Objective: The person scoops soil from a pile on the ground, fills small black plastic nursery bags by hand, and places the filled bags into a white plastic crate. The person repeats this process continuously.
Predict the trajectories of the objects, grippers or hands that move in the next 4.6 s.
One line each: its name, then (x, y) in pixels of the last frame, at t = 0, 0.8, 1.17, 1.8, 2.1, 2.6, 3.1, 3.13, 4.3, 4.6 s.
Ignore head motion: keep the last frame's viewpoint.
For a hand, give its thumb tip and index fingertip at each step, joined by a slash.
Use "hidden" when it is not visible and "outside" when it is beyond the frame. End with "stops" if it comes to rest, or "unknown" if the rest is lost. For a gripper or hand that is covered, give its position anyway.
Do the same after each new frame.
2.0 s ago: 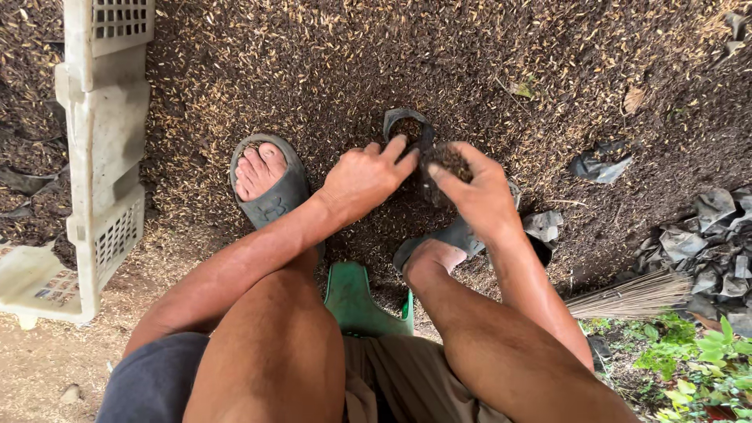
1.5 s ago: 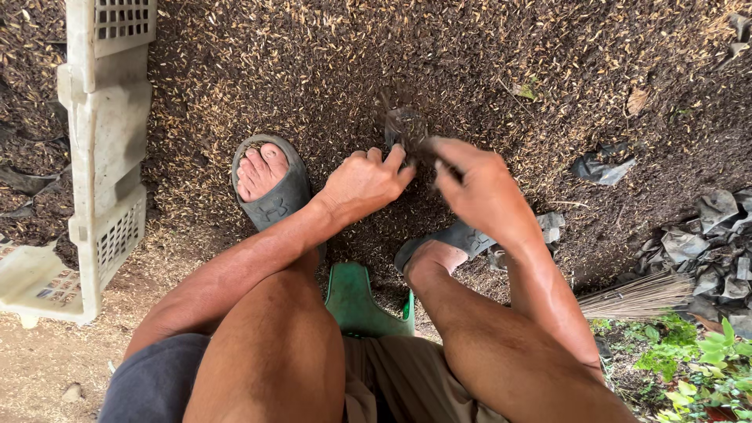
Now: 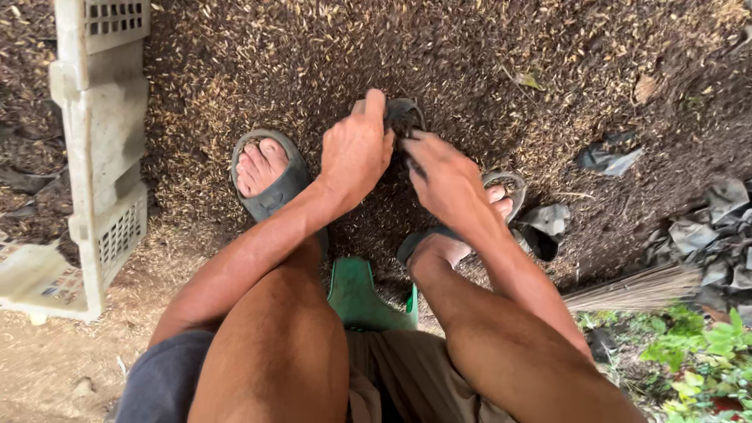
black plastic nursery bag: (403, 119) (400, 118) (397, 117) (408, 121) (405, 105) (681, 106) (545, 223) (539, 210) (369, 38) (356, 40)
left hand: (387, 131)/(375, 112) (383, 159)/(389, 145) (376, 159)/(384, 149) (397, 117)/(402, 108) (402, 121)/(403, 106) (751, 98)/(741, 39) (539, 241)/(540, 222) (532, 232)/(536, 211) outside outside
right hand: (411, 168)/(403, 141) (425, 173)/(419, 130) (429, 160)/(407, 127) (404, 182)/(411, 148) (439, 133)/(457, 93) outside/(681, 21) (601, 178)/(544, 161) (586, 165)/(537, 147) (337, 142)/(366, 71) (363, 155)/(368, 116)

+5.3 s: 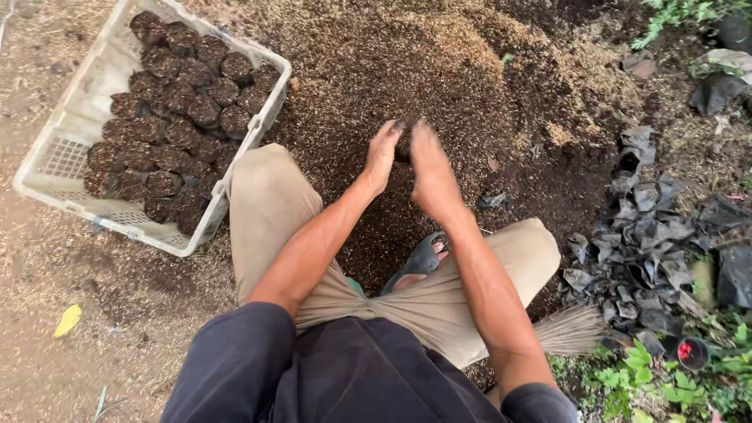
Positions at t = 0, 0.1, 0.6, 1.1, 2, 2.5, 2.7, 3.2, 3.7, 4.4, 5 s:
black plastic nursery bag: (403, 142) (403, 146) (418, 148) (423, 149) (413, 157) (434, 170) (420, 174) (411, 105) (218, 148) hidden hidden
black plastic nursery bag: (470, 266) (470, 266) (470, 266) (470, 266) (470, 266) hidden hidden hidden hidden hidden (463, 251)
left hand: (403, 122)/(397, 111) (409, 125)/(398, 117) (420, 148)/(419, 129) (425, 172)/(429, 129) (411, 169)/(411, 131) (436, 187)/(435, 146) (430, 171)/(428, 154) (419, 104)/(407, 100) (224, 136)/(205, 141) (264, 71)/(252, 35) (376, 166)/(382, 155)
right hand: (425, 172)/(417, 125) (424, 171)/(417, 125) (439, 137)/(417, 134) (437, 138)/(424, 138) (417, 178)/(429, 141) (450, 163)/(428, 152) (433, 167)/(424, 159) (460, 155)/(451, 147) (406, 172)/(404, 169) (531, 157)/(543, 146) (476, 243)/(490, 239)

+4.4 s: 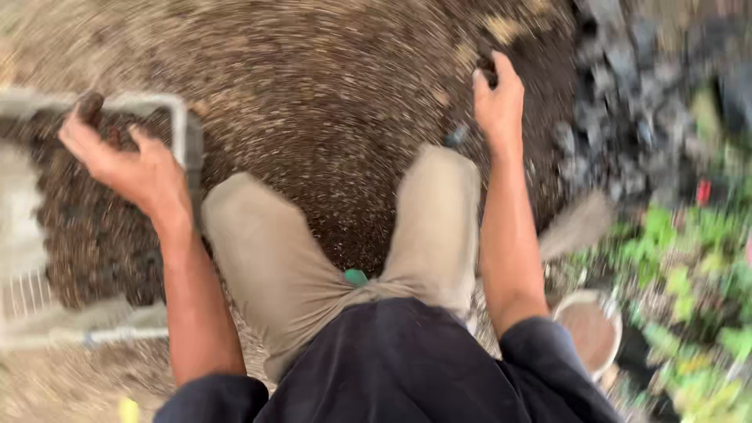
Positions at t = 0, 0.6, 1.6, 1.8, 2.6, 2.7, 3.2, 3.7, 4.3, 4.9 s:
black plastic nursery bag: hidden (453, 185) (369, 152) (360, 159) (274, 161) (281, 158) (323, 160) (309, 162) (314, 159) (319, 157)
black plastic nursery bag: hidden (446, 197) (366, 207) stops
left hand: (139, 131)/(97, 102) (320, 158)/(320, 143) (360, 172)/(342, 141) (357, 176)/(348, 141) (256, 159)/(249, 155) (265, 156)/(258, 156) (317, 152)/(312, 152) (305, 156)/(304, 148) (272, 161)/(271, 149) (313, 150)/(308, 143)
right hand: (473, 78)/(483, 58) (457, 183)/(471, 172) (373, 151)/(364, 131) (361, 162)/(349, 135) (313, 193)/(300, 174) (324, 189)/(315, 174) (327, 159)/(327, 160) (330, 159)/(321, 155) (317, 204)/(310, 180) (326, 168)/(326, 135)

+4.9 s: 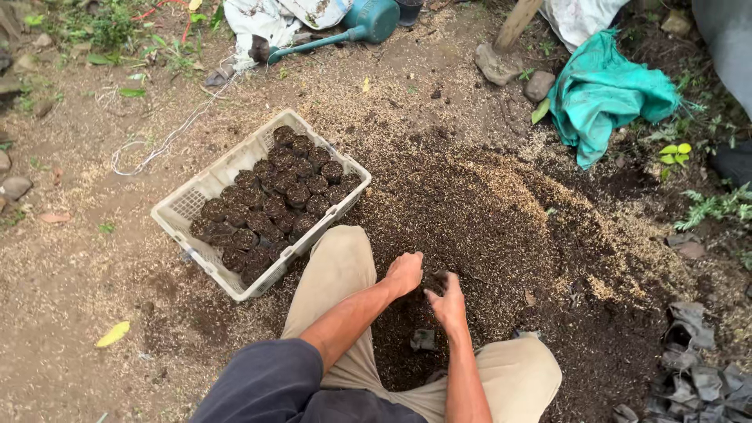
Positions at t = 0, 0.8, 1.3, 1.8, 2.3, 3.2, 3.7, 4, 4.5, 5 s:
black plastic nursery bag: (423, 274) (435, 275) (433, 283) (412, 256) (422, 257) (439, 293) (435, 274) (422, 257) (428, 265) (435, 277)
left hand: (420, 268)/(419, 262) (427, 274)/(422, 260) (424, 285)/(426, 273) (414, 244)/(419, 240) (432, 248)/(428, 244) (437, 286)/(437, 270) (436, 274)/(434, 255) (424, 253)/(423, 248) (436, 260)/(433, 254) (440, 258)/(445, 265)
right hand: (420, 286)/(436, 265) (432, 281)/(439, 261) (427, 276)/(430, 270) (393, 286)/(408, 271) (434, 288)/(442, 273) (435, 287)/(439, 282) (452, 274)/(437, 268) (394, 299)/(408, 282) (437, 287)/(443, 276) (449, 289)/(445, 265)

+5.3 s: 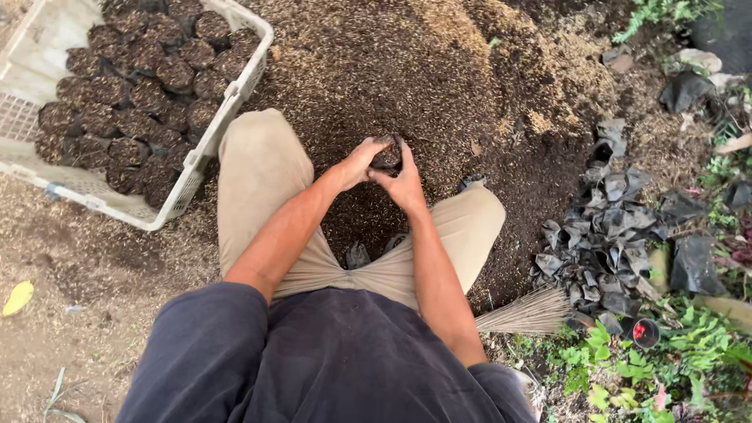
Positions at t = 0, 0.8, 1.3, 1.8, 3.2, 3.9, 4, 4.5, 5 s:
black plastic nursery bag: (387, 156) (387, 155) (378, 154) (355, 131) (369, 139) (376, 130) (388, 137) stops
left hand: (390, 138)/(392, 140) (381, 154)/(374, 141) (380, 153)/(375, 137) (359, 127)/(355, 112) (378, 127)/(373, 116) (379, 133)/(373, 114) (382, 130)/(377, 119) (380, 129)/(374, 127) (379, 137)/(373, 114)
right hand: (372, 167)/(398, 132) (387, 152)/(393, 136) (379, 150)/(378, 136) (359, 220)/(373, 191) (359, 203)/(363, 193) (442, 132)/(436, 131) (420, 138)/(400, 141) (396, 135)/(393, 122) (389, 155)/(392, 121)

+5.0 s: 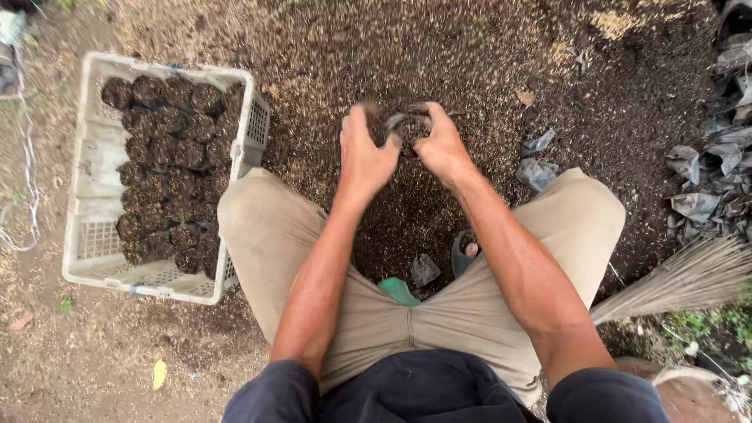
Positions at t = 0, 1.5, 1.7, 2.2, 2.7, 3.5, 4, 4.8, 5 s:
black plastic nursery bag: (402, 126) (398, 116) (408, 115) (420, 110) (422, 103) (205, 165) (200, 162) (182, 153) (182, 153)
black plastic nursery bag: (424, 270) (424, 270) (424, 270) (424, 270) (424, 270) (424, 270) (424, 270) (414, 137) (398, 137)
left hand: (393, 132)/(378, 110) (399, 103)/(399, 98) (410, 112)/(406, 101) (422, 99)/(417, 99) (447, 122)/(414, 76) (217, 167)/(184, 164) (213, 177)/(206, 172) (405, 150)/(384, 98) (395, 132)/(392, 95)
right hand: (417, 146)/(407, 106) (424, 138)/(411, 78) (411, 142)/(434, 77) (413, 133)/(420, 86) (438, 79)/(426, 92) (423, 155)/(423, 140) (414, 204)/(428, 186) (445, 122)/(433, 128) (433, 126)/(419, 133)

